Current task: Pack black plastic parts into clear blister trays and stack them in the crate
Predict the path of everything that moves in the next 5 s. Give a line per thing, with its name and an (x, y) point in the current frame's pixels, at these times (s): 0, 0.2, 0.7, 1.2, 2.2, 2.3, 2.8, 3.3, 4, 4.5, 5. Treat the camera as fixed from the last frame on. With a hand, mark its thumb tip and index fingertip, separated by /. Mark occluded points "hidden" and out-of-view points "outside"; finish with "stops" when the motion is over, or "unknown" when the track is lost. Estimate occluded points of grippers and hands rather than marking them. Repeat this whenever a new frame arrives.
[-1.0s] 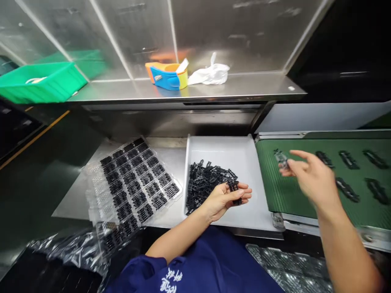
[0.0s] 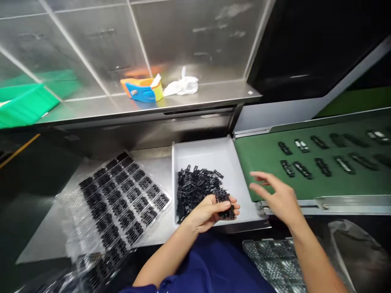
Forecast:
stack of black plastic parts: (225, 207) (236, 199) (209, 214) (182, 212) (212, 206) (203, 206) (182, 207) (207, 200) (232, 190) (229, 197) (226, 203)
black plastic part: (287, 168) (291, 165) (216, 210) hidden hidden hidden hidden hidden hidden hidden hidden
black plastic part: hidden hidden hidden hidden (229, 203) (215, 205) (190, 200) (215, 198) hidden hidden hidden
black plastic part: hidden hidden hidden hidden hidden hidden hidden hidden (273, 147) (239, 196) hidden
left hand: (232, 203)/(234, 201) (243, 198)/(245, 199) (216, 217)/(222, 212) (186, 213)/(197, 207) (218, 207)/(223, 205) (209, 208)/(216, 204) (184, 206)/(194, 200) (213, 199)/(220, 194) (243, 187)/(242, 183) (236, 194)/(234, 188) (233, 202)/(233, 191)
right hand: (251, 186)/(252, 176) (289, 164)/(291, 167) (221, 211)/(221, 206) (189, 223)/(185, 192) (223, 207)/(222, 201) (214, 207)/(215, 200) (190, 217)/(191, 184) (218, 209)/(218, 173) (267, 147)/(272, 149) (244, 209)/(236, 191) (238, 212)/(229, 182)

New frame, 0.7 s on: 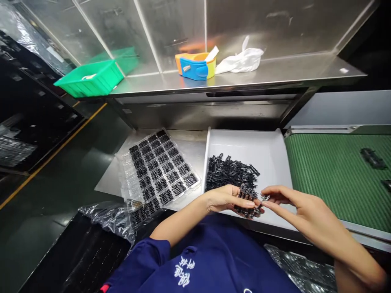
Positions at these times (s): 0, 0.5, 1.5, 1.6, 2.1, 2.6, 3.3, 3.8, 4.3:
stack of black plastic parts: (247, 201) (217, 191) (251, 195) (240, 192) (218, 186) (246, 188) (280, 186) (275, 192) (269, 197)
black plastic part: hidden hidden (273, 197) (255, 195) (228, 183) (258, 189) hidden hidden hidden
black plastic part: hidden hidden hidden hidden hidden hidden (357, 150) (288, 195) hidden
left hand: (258, 206)/(262, 204) (224, 193)/(233, 191) (260, 198)/(263, 197) (249, 196)/(254, 195) (223, 187)/(230, 184) (255, 189)/(261, 186) (300, 187)/(294, 182) (289, 191)/(282, 184) (282, 198)/(280, 188)
right hand: (265, 203)/(261, 198) (224, 202)/(225, 174) (266, 199)/(263, 194) (255, 196)/(254, 190) (226, 198)/(232, 168) (259, 200)/(270, 164) (346, 148)/(352, 153) (292, 209)/(285, 188) (282, 210)/(278, 177)

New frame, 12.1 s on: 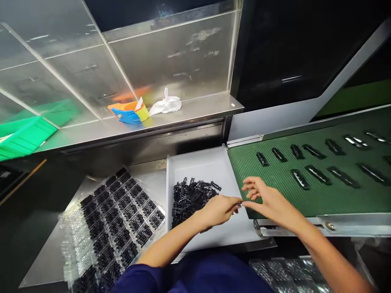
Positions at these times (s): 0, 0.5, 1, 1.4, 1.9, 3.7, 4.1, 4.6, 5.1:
stack of black plastic parts: (262, 159) (213, 193) (145, 240) (147, 250) (197, 239) (186, 228) (211, 218) (203, 205) (174, 213)
left hand: (240, 208)/(245, 205) (177, 212)/(187, 204) (149, 237)/(161, 228) (155, 250)/(172, 237) (205, 241)/(215, 233) (193, 227)/(208, 223) (217, 218)/(231, 215) (210, 205)/(219, 206) (183, 210)/(193, 203)

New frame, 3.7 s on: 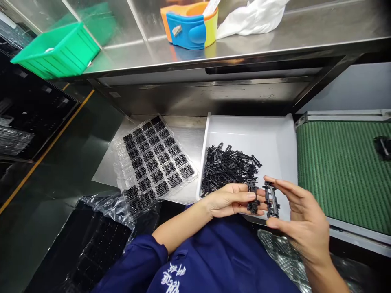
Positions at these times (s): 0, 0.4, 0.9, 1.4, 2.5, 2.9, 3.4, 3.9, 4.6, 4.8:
stack of black plastic parts: (252, 196) (291, 197) (283, 180) (237, 176) (239, 198) (261, 194) (273, 184) (241, 192) (254, 209) (269, 208)
black plastic part: hidden hidden hidden hidden hidden hidden outside (254, 194) (266, 209) hidden
left hand: (257, 197)/(266, 196) (288, 198)/(306, 200) (288, 182)/(288, 184) (248, 176)/(250, 171) (244, 198)/(254, 194) (263, 193)/(274, 192) (279, 181)/(278, 185) (254, 192)/(257, 185) (259, 210)/(272, 205) (277, 212)/(287, 207)

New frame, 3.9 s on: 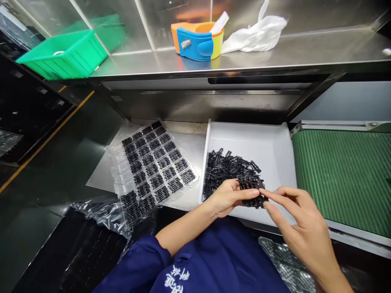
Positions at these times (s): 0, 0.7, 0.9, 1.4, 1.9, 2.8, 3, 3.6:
stack of black plastic parts: (250, 194) (262, 210) (274, 209) (291, 202) (252, 211) (239, 211) (256, 216) (288, 210)
black plastic part: (261, 196) (274, 211) hidden hidden hidden hidden hidden hidden
black plastic part: hidden outside outside outside (268, 211) (250, 223) (274, 223) hidden
left hand: (263, 194)/(263, 188) (269, 211)/(278, 207) (286, 213)/(292, 210) (315, 209)/(309, 204) (259, 205)/(268, 210) (249, 215)/(251, 207) (263, 214)/(274, 212) (314, 225)/(310, 214)
right hand: (268, 206)/(261, 193) (266, 227)/(284, 196) (275, 226)/(292, 196) outside (285, 220)/(270, 215) (256, 228)/(251, 204) (272, 234)/(283, 206) outside

